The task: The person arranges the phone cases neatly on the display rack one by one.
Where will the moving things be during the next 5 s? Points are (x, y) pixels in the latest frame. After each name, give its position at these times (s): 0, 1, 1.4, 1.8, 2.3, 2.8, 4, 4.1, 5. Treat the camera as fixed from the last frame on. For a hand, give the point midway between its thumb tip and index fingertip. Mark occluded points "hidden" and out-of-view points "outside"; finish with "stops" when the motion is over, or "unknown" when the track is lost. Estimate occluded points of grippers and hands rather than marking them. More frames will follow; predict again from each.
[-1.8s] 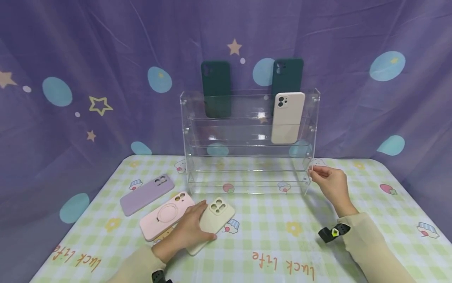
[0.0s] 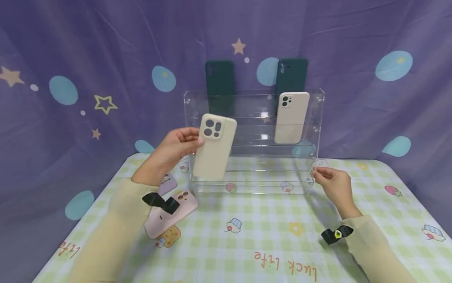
cream phone case with large camera cutouts: (214, 148) (219, 97) (220, 112) (220, 114) stops
left hand: (199, 139) (205, 91) (206, 104) (204, 106) (202, 108) (200, 110) (200, 110) (199, 109) (184, 177)

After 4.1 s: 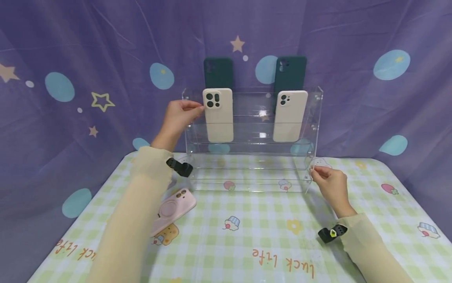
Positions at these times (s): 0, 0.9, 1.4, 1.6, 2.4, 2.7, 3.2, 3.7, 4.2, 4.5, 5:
pink phone case with ring stand: (169, 211) (169, 211) (169, 211) (169, 211) (169, 212) (169, 211) (170, 212) (170, 211) (170, 214) (179, 207) (225, 172)
left hand: (197, 107) (182, 176) (176, 193) (177, 194) (175, 199) (174, 199) (176, 201) (177, 198) (177, 195) (184, 186) (220, 154)

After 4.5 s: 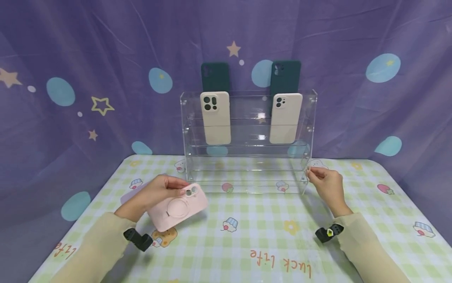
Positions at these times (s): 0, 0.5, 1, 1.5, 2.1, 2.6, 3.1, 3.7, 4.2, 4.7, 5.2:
pink phone case with ring stand: (177, 208) (222, 173) (260, 131) (280, 124) (286, 137) (286, 141) (283, 146) stops
left hand: (182, 188) (218, 155) (244, 114) (264, 113) (272, 126) (273, 130) (270, 135) (266, 137) (263, 141) (257, 139) (203, 142)

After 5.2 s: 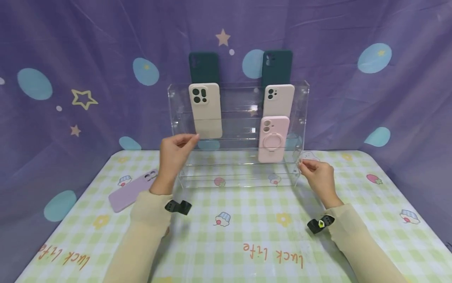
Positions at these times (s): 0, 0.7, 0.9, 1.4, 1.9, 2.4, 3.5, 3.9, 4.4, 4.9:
lavender phone case: (136, 190) (136, 190) (136, 190) (138, 191) (137, 195) (137, 196) (139, 163) (168, 136) (200, 116) (210, 129)
left hand: (193, 137) (137, 171) (138, 177) (140, 182) (140, 180) (139, 181) (128, 146) (154, 119) (181, 108) (193, 121)

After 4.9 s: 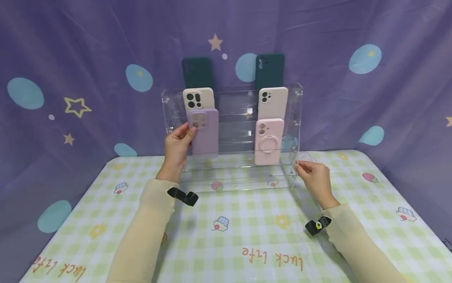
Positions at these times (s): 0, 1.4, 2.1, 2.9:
lavender phone case: (204, 134) (204, 143) stops
left hand: (188, 125) (189, 139) stops

